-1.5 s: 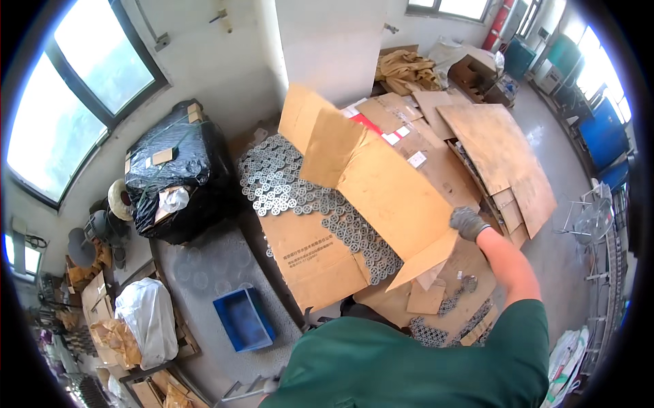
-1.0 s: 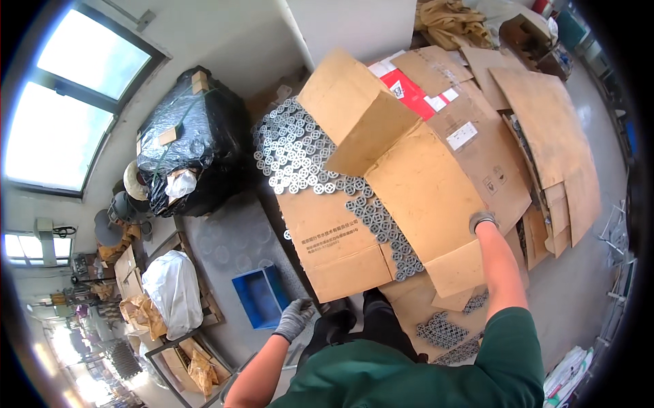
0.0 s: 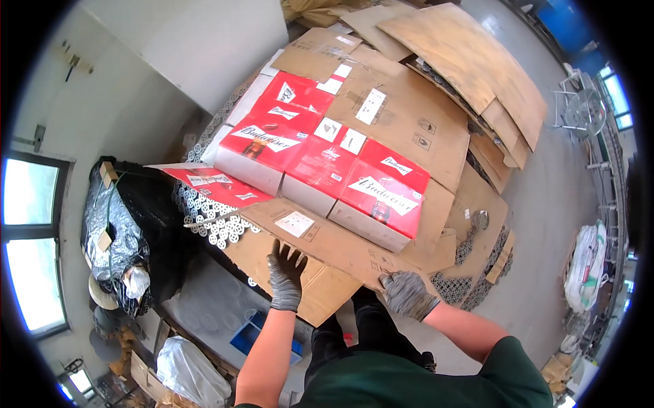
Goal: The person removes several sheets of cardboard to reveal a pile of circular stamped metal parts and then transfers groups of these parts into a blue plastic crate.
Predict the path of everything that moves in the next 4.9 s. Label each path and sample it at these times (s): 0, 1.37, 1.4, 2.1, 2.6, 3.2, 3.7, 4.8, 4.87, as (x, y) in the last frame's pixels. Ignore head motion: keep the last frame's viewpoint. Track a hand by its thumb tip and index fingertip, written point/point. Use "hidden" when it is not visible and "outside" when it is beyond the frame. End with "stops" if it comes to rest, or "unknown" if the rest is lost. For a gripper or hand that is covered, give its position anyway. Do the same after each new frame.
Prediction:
large flattened brown cardboard box: (312, 237) (314, 251) (316, 249) (464, 83) (404, 90) (323, 148) stops
bunch of round stamped metal parts: hidden hidden hidden hidden (378, 238) (378, 238) (376, 249) (382, 249) (376, 257)
left hand: (269, 256)/(278, 238) (277, 237)/(268, 225) (275, 229)/(268, 216) (479, 39)/(473, 30) (319, 271)/(315, 268) (343, 264)/(343, 262) (365, 264)/(360, 254) (375, 262)/(372, 258) (373, 271)/(370, 268)
right hand: (384, 293)/(387, 281) (457, 239)/(461, 232) (462, 253)/(466, 246) (463, 136)/(483, 137) (431, 137)/(447, 125) (423, 220)/(420, 221) (390, 249)/(386, 251) (400, 257)/(398, 254) (397, 259)/(394, 256)

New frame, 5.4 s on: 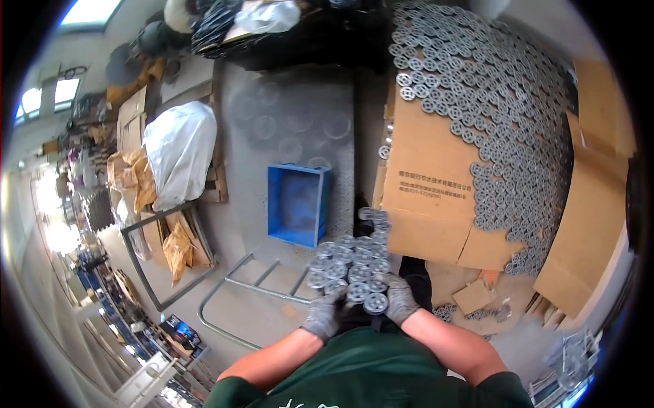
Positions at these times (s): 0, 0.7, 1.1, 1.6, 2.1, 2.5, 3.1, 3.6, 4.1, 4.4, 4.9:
bunch of round stamped metal parts: (353, 265) (289, 180) (289, 180) (289, 180) (289, 180) hidden hidden hidden hidden hidden hidden
bunch of round stamped metal parts: hidden hidden hidden (481, 179) (481, 179) (471, 175) (476, 175) (353, 229) (293, 199) hidden hidden
left hand: (345, 289)/(342, 285) (264, 222)/(264, 223) (288, 231)/(284, 229) (362, 230)/(362, 225) (462, 182)/(476, 160) (457, 177)/(466, 164) (473, 181)/(476, 168) (351, 233)/(346, 234) (309, 229)/(302, 224) (446, 223)/(452, 203) (461, 197)/(463, 185)
right hand: (377, 276)/(370, 268) (427, 256)/(429, 256) (462, 276)/(463, 276) (457, 269)/(456, 270) (464, 219)/(472, 229) (475, 217)/(464, 220) (475, 221)/(469, 223) (468, 231)/(467, 232) (472, 227)/(471, 230) (482, 223)/(476, 229) (475, 215)/(470, 226)

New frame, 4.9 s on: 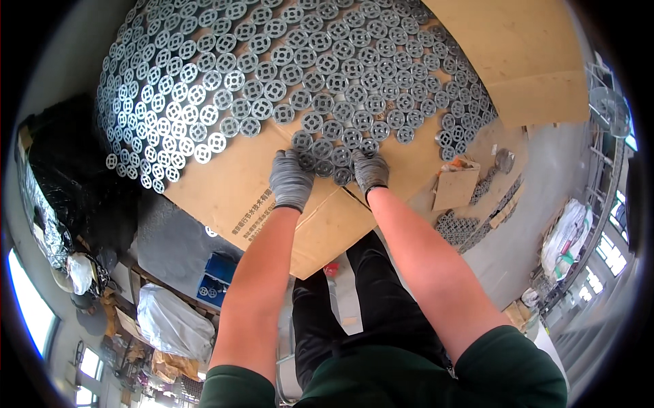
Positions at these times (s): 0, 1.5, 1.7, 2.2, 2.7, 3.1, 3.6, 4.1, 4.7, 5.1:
bunch of round stamped metal parts: (332, 153) (231, 321) (208, 309) (208, 309) hidden hidden hidden hidden hidden hidden
bunch of round stamped metal parts: hidden (159, 170) (159, 170) (159, 170) (149, 168) (148, 164) (224, 290) hidden hidden hidden
left hand: (308, 168)/(296, 156) (249, 321)/(252, 323) (259, 310)/(265, 307) (208, 217)/(185, 207) (152, 165)/(142, 160) (173, 175)/(148, 157) (232, 290)/(232, 290) (208, 205)/(181, 194) (194, 160)/(169, 145) (186, 162)/(170, 140)
right hand: (353, 149)/(367, 157) (308, 281)/(311, 282) (326, 264)/(328, 265) (297, 177)/(299, 143) (277, 187)/(282, 151) (286, 181)/(293, 146) (282, 180)/(286, 142) (289, 176)/(294, 140) (280, 183)/(286, 149) (286, 180)/(292, 146)

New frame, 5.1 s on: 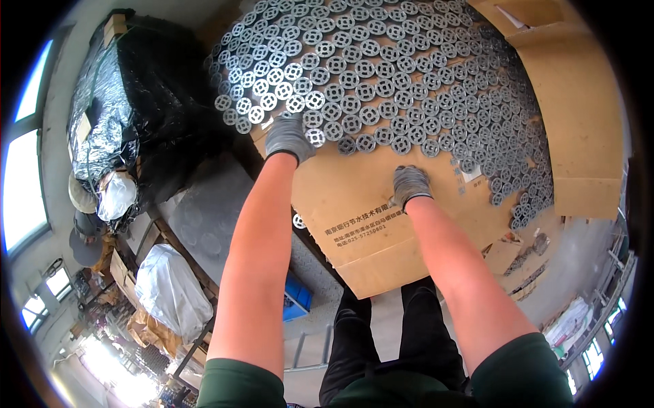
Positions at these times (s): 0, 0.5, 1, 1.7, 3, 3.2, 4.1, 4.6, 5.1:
bunch of round stamped metal parts: (305, 128) (300, 265) (275, 280) hidden hidden hidden hidden hidden hidden
bunch of round stamped metal parts: hidden (278, 126) (278, 126) (279, 113) hidden hidden hidden hidden hidden
single round stamped metal part: hidden hidden hidden hidden (326, 175) (340, 174) (261, 256) hidden hidden
bunch of round stamped metal parts: hidden hidden hidden hidden (227, 125) (227, 125) (227, 125) (237, 109) (232, 111)
left hand: (315, 146)/(303, 117) (309, 268)/(299, 263) (308, 272)/(297, 266) (311, 114)/(289, 115) (297, 201)/(283, 197) (336, 187)/(321, 166) (264, 255)/(255, 255) (247, 111)/(245, 112) (239, 114)/(234, 113)
right hand: (394, 203)/(407, 176) (394, 200)/(404, 171) (412, 200)/(425, 171) (398, 203)/(412, 179) (398, 203)/(413, 172) (405, 203)/(421, 170) (403, 203)/(420, 170) (399, 207)/(415, 178) (393, 207)/(408, 180)

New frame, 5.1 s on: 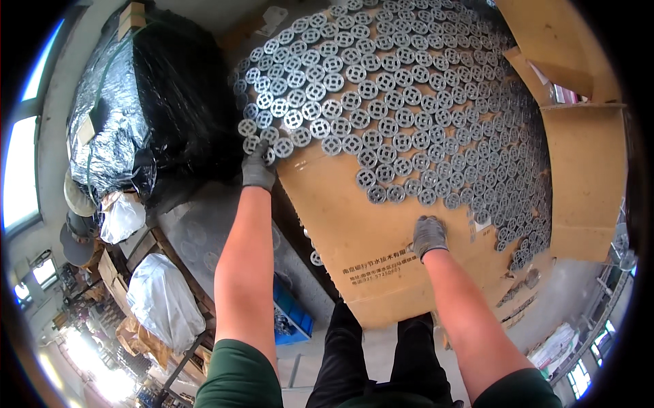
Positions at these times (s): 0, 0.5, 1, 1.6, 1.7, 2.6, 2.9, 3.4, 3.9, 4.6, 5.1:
bunch of round stamped metal parts: (264, 138) (293, 159) (329, 244) (272, 322) (272, 322) hidden hidden hidden hidden hidden hidden
bunch of round stamped metal parts: hidden hidden hidden (325, 125) (325, 125) (371, 157) (368, 167) (346, 165) (318, 213) (299, 330) (284, 319)
left hand: (267, 139)/(261, 136) (289, 168)/(287, 164) (336, 267)/(328, 257) (284, 344)/(283, 345) (289, 340)/(287, 341) (393, 165)/(378, 164) (387, 164)/(371, 168) (367, 208)/(350, 173) (324, 241)/(304, 226) (289, 342)/(288, 335) (338, 303)/(332, 296)
right hand: (410, 249)/(427, 224) (413, 248)/(430, 220) (418, 247)/(434, 219) (410, 244)/(427, 216) (411, 244)/(428, 216) (414, 229)/(417, 223) (413, 231)/(414, 224) (401, 230)/(406, 218) (411, 241)/(421, 217) (421, 244)/(434, 216) (414, 245)/(430, 219)

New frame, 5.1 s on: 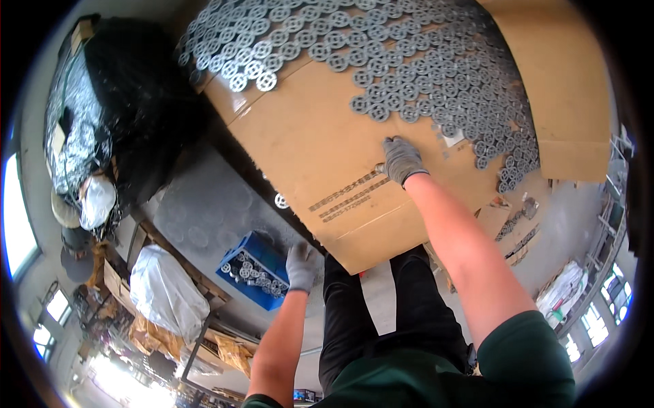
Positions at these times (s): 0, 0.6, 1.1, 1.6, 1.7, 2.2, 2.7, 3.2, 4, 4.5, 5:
bunch of round stamped metal parts: (380, 98) (390, 86) (387, 89) (398, 109) (397, 129) (319, 282) (264, 277) hidden hidden hidden hidden
left hand: (312, 251)/(305, 244) (388, 111)/(365, 71) (384, 118)/(368, 75) (407, 139)/(367, 107) (399, 160)/(361, 137) (305, 309)/(303, 313) (288, 302)/(289, 310) (380, 179)/(371, 167) (456, 106)/(432, 85) (445, 122)/(435, 95) (453, 94)/(448, 91)
right hand: (377, 172)/(390, 143) (426, 186)/(446, 170) (428, 187)/(441, 171) (430, 187)/(446, 169) (428, 184)/(444, 166) (432, 182)/(450, 164) (439, 182)/(457, 165) (431, 183)/(450, 170) (456, 153)/(481, 141) (469, 162)/(486, 144) (488, 149)/(483, 147)

